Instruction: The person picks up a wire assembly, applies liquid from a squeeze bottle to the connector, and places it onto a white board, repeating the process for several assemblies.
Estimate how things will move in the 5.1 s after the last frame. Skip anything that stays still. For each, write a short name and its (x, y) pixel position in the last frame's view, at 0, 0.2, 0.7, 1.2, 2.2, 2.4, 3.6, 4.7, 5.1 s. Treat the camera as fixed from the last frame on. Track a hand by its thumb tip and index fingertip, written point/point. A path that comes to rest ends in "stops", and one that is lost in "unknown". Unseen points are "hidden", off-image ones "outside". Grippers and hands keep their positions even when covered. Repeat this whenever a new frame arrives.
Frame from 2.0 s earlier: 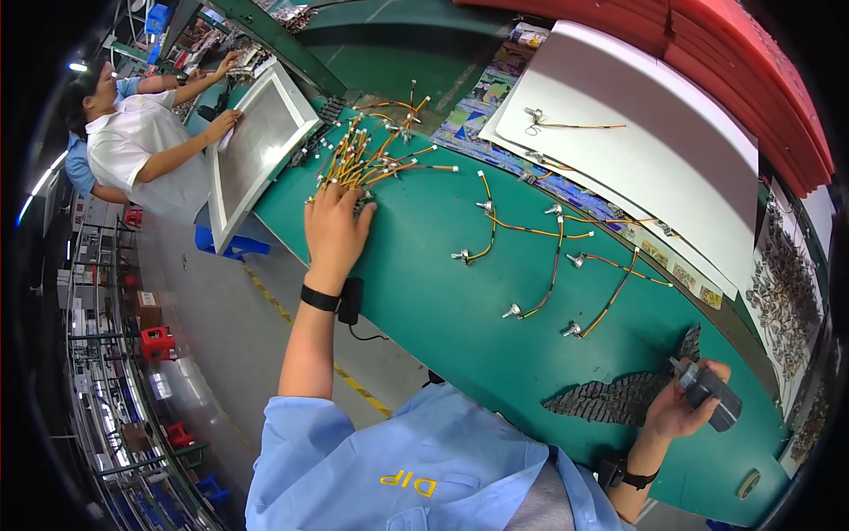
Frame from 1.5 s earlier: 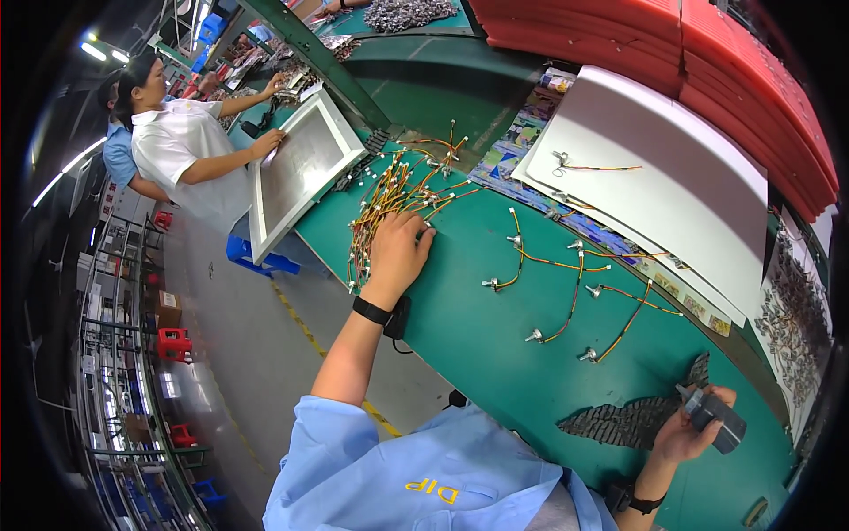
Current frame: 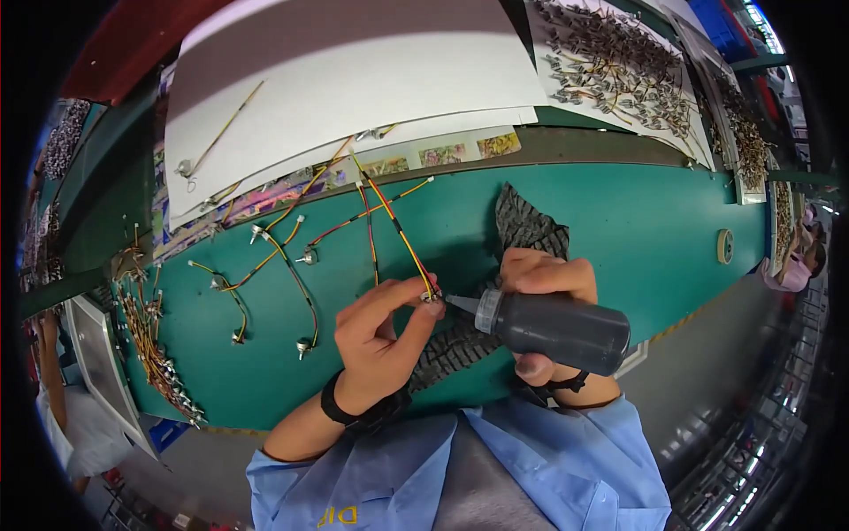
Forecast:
potentiometer wire assembly: (398, 228) (419, 216) (408, 242) (391, 247) (393, 250) stops
left hand: (427, 308)/(424, 283) (434, 305)/(430, 283) (434, 314)/(435, 294) (428, 313)/(429, 291) (436, 314)/(433, 294) (434, 318)/(432, 297) (433, 321)/(429, 300) (430, 324)/(426, 303) (429, 325)/(424, 305)
right hand: (515, 384)/(531, 275) (518, 412)/(519, 286) (516, 393)/(519, 271) (495, 401)/(515, 294) (498, 397)/(516, 292) (499, 398)/(517, 292) (503, 395)/(520, 291) (497, 392)/(513, 292) (495, 386)/(515, 285)

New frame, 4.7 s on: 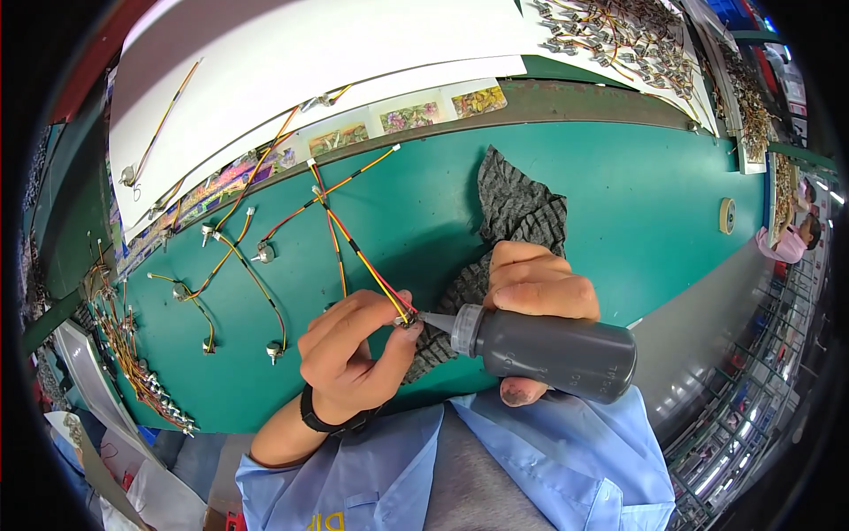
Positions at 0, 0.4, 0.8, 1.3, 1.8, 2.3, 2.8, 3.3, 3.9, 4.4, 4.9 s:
dark squeeze bottle: (544, 349) (541, 345) (575, 298) (595, 285) (584, 288) (579, 274) (559, 261) (553, 259) (552, 262) (558, 234) (555, 221)
potentiometer wire assembly: (358, 252) (359, 248) (363, 234) (134, 204) (150, 81) (154, 89) stops
potentiometer wire assembly: hidden hidden hidden hidden hidden hidden (118, 360) (118, 360) (135, 333) (146, 361) (146, 307)
left hand: (407, 323)/(400, 303) (407, 325)/(398, 305) (399, 328)/(396, 304) (203, 328)/(196, 313) (118, 139)/(124, 117) (65, 209)/(70, 184) (160, 367)/(151, 351) (152, 345)/(137, 331) (143, 333)/(134, 324) (149, 375)/(139, 365) (182, 296)/(184, 280)
right hand: (487, 412)/(504, 298) (485, 404)/(505, 289) (542, 376)/(554, 225) (596, 319)/(562, 209) (577, 323)/(550, 215) (584, 300)/(550, 207) (573, 272)/(529, 204) (552, 264)/(521, 208) (547, 262)/(513, 208) (573, 226)/(517, 180) (575, 213)/(515, 170)

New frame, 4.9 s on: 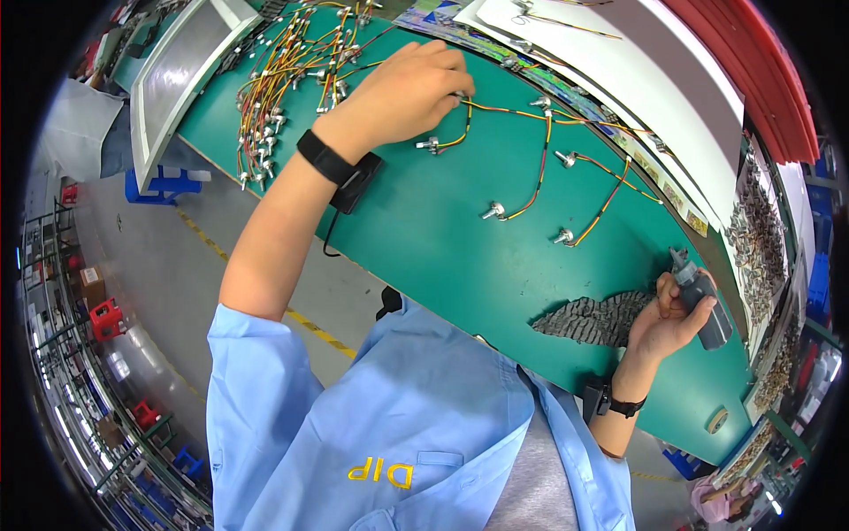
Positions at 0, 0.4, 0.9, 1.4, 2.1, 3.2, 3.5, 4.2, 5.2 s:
dark squeeze bottle: (700, 303) (699, 310) (657, 366) (615, 354) (624, 366) (672, 390) (693, 383) (699, 313) (701, 354)
dark striped cloth: (609, 319) (609, 319) (609, 319) (638, 304) (636, 303) (666, 281) stops
potentiometer wire assembly: (520, 113) (535, 120) (619, 269) (633, 286) (633, 282) (658, 261) (710, 203) (650, 233) (668, 246)
left hand: (453, 97)/(469, 93) (469, 144)/(478, 133) (575, 306)/(583, 310) (598, 320)/(601, 321) (590, 311)/(596, 310) (607, 294)/(620, 291) (654, 269)/(669, 258) (626, 280)/(634, 275) (655, 290)/(664, 279)
right hand: (716, 302)/(699, 266) (710, 308)/(696, 275) (634, 353)/(658, 336) (591, 343)/(632, 322) (598, 359)/(632, 335) (666, 407)/(667, 358) (686, 389)/(688, 341) (686, 329)/(687, 280) (692, 363)/(705, 314)

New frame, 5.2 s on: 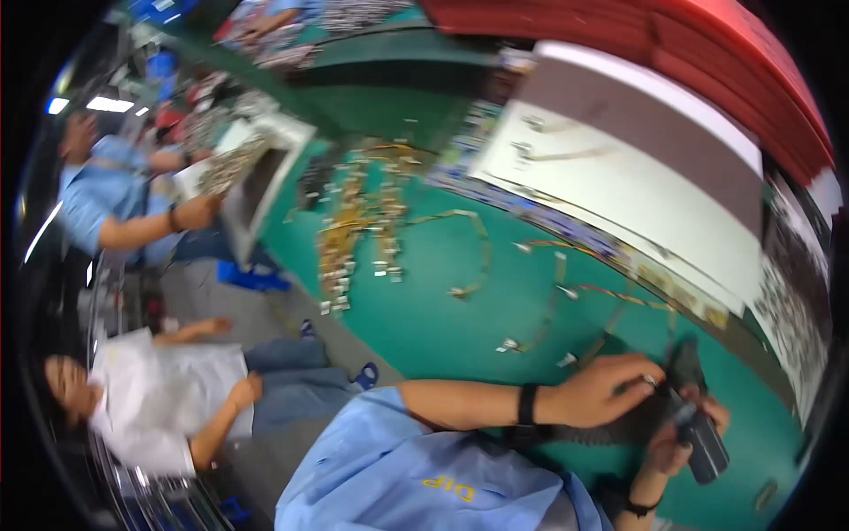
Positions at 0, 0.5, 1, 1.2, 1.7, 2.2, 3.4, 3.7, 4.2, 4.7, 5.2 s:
dark squeeze bottle: (699, 439) (690, 428) (683, 428) (683, 427) (684, 427) (686, 425) stops
potentiometer wire assembly: (670, 339) (646, 324) (641, 326) (641, 326) (641, 327) (644, 328) (646, 329) (646, 328) (653, 330) stops
left hand: (648, 389)/(658, 376) (625, 380)/(638, 367) (621, 387)/(637, 369) (622, 387)/(637, 370) (622, 387)/(637, 371) (622, 385)/(637, 371) (625, 383)/(639, 369) (624, 384)/(638, 368) (623, 380)/(645, 360) stops
right hand: (683, 451)/(710, 397) (650, 448)/(694, 393) (637, 445)/(683, 390) (640, 440)/(684, 388) (641, 442)/(685, 389) (645, 447)/(687, 392) (644, 435)/(685, 387) (646, 439)/(686, 389) (653, 448)/(693, 395) (642, 440)/(684, 388) (651, 450)/(692, 395)

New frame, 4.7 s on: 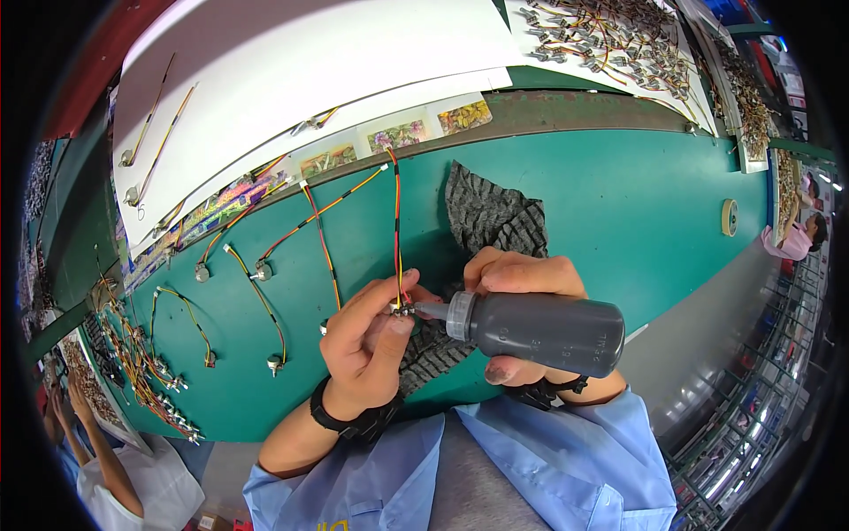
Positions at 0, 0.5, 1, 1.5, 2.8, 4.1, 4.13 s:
dark squeeze bottle: (536, 328) (549, 326) (541, 341) (534, 346) (543, 337) (583, 296) (582, 294)
potentiometer wire assembly: (397, 224) (396, 225) (390, 222) (401, 227) (410, 228) (161, 86) (163, 85)
left hand: (405, 318)/(409, 270) (402, 319)/(410, 269) (398, 321)/(403, 270) (406, 325)/(406, 277) (413, 322)/(423, 277) (125, 136)/(131, 115) (126, 135)/(132, 114)
right hand: (478, 391)/(495, 278) (501, 400)/(515, 280) (498, 420)/(539, 285) (489, 421)/(521, 288) (490, 401)/(528, 275) (554, 330)/(575, 223) (553, 329)/(572, 222)

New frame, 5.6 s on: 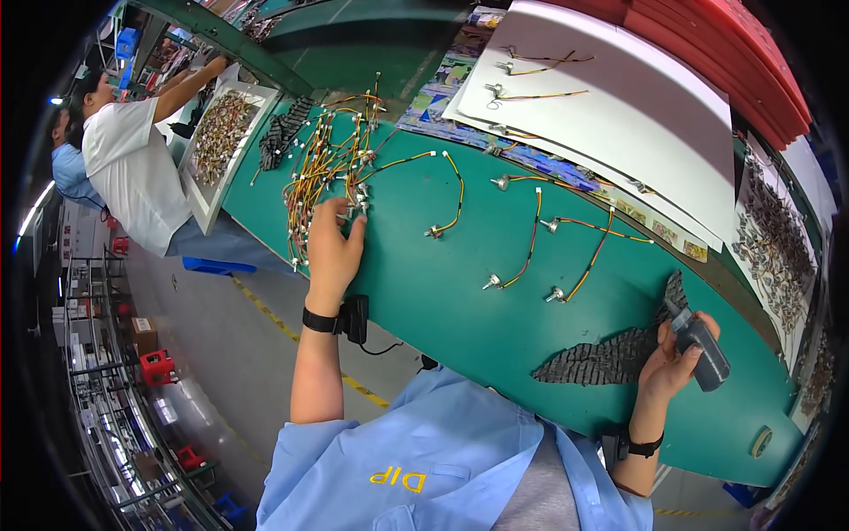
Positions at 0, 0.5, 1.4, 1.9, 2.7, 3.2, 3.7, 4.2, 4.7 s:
dark squeeze bottle: (698, 349) (697, 348) (694, 357) (668, 380) (595, 403) (616, 396) (616, 390) (630, 428) (679, 379)
dark striped cloth: (618, 356) (618, 356) (618, 356) (618, 356) (648, 349) (653, 350) (654, 352) (672, 358) (672, 358)
potentiometer wire assembly: hidden hidden hidden (325, 164) (554, 307) (563, 430) (550, 435) (626, 335) (651, 309)
left hand: (361, 223)/(350, 203) (368, 211)/(357, 198) (386, 185)/(371, 185) (311, 186)/(313, 196) (563, 362)/(557, 375) (554, 383)/(556, 382) (555, 380)/(555, 382) (586, 324)/(596, 316) (603, 341)/(621, 321)
right hand: (703, 351)/(701, 314) (698, 348)/(699, 314) (688, 355)/(690, 322) (638, 374)/(663, 357) (565, 400)/(601, 373) (586, 395)/(612, 370) (591, 383)/(615, 365) (601, 445)/(628, 385) (668, 390)/(667, 333)

